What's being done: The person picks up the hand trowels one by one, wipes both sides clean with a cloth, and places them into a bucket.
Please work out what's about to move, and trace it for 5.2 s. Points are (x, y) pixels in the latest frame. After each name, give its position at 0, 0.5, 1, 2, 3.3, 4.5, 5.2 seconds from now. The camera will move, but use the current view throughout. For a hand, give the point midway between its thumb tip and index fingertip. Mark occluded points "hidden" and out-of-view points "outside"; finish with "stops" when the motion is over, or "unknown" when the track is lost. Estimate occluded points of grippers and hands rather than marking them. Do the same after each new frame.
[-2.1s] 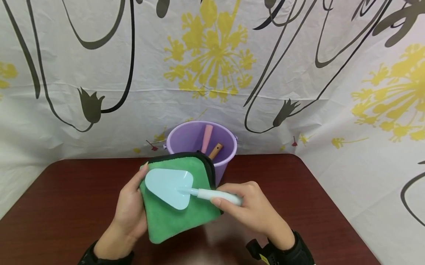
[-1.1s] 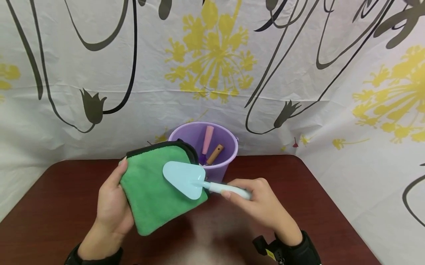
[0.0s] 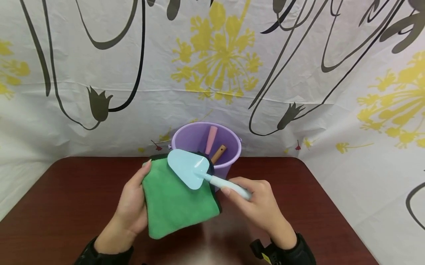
green cloth with black trim: (179, 197) (185, 203) (190, 209) (167, 190) (163, 186) (186, 204) (159, 185)

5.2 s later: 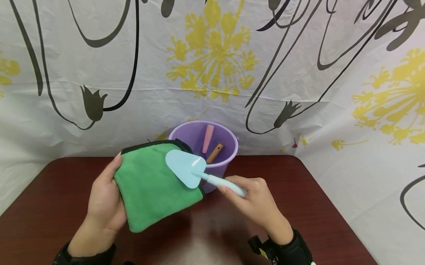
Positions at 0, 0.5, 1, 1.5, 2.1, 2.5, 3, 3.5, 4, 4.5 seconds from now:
green cloth with black trim: (155, 185) (144, 180) (141, 176) (174, 176) (175, 179) (177, 178) (173, 173) (167, 168) (164, 164) (174, 177)
light blue hand trowel: (203, 175) (203, 176) (201, 182) (208, 185) (213, 185) (215, 185) (210, 184) (204, 181) (204, 181) (211, 185)
left hand: (127, 155) (112, 152) (128, 166) (196, 185) (207, 190) (204, 191) (199, 186) (189, 180) (180, 176) (197, 187)

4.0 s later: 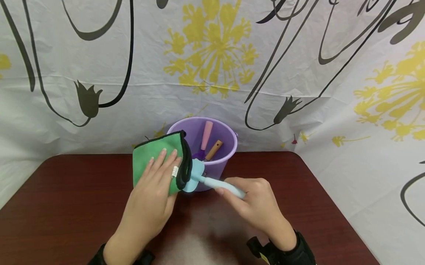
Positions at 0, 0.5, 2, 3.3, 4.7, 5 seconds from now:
green cloth with black trim: (161, 162) (171, 175) (171, 172) (167, 172) (179, 175) (177, 172)
light blue hand trowel: (203, 179) (209, 183) (206, 185) (204, 179) (213, 179) (212, 178)
left hand: (178, 174) (195, 185) (193, 184) (191, 185) (200, 189) (197, 187)

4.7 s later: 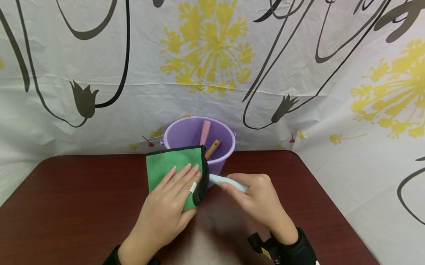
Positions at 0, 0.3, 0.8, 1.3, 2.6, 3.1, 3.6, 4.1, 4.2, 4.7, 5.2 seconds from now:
green cloth with black trim: (177, 174) (175, 172) (168, 167) (167, 175) (140, 204) (125, 202) (118, 201) (113, 202) (113, 203) (114, 202) (110, 198)
light blue hand trowel: (211, 178) (210, 177) (207, 177) (210, 176) (225, 144) (215, 138) (205, 146) (200, 153) (200, 154) (204, 158) (207, 159)
left hand: (198, 189) (195, 187) (187, 181) (167, 169) (128, 182) (108, 173) (109, 176) (100, 180) (100, 180) (101, 180) (96, 178)
right hand: (224, 184) (225, 184) (226, 185) (230, 184) (245, 150) (233, 140) (218, 145) (210, 149) (209, 149) (210, 152) (210, 156)

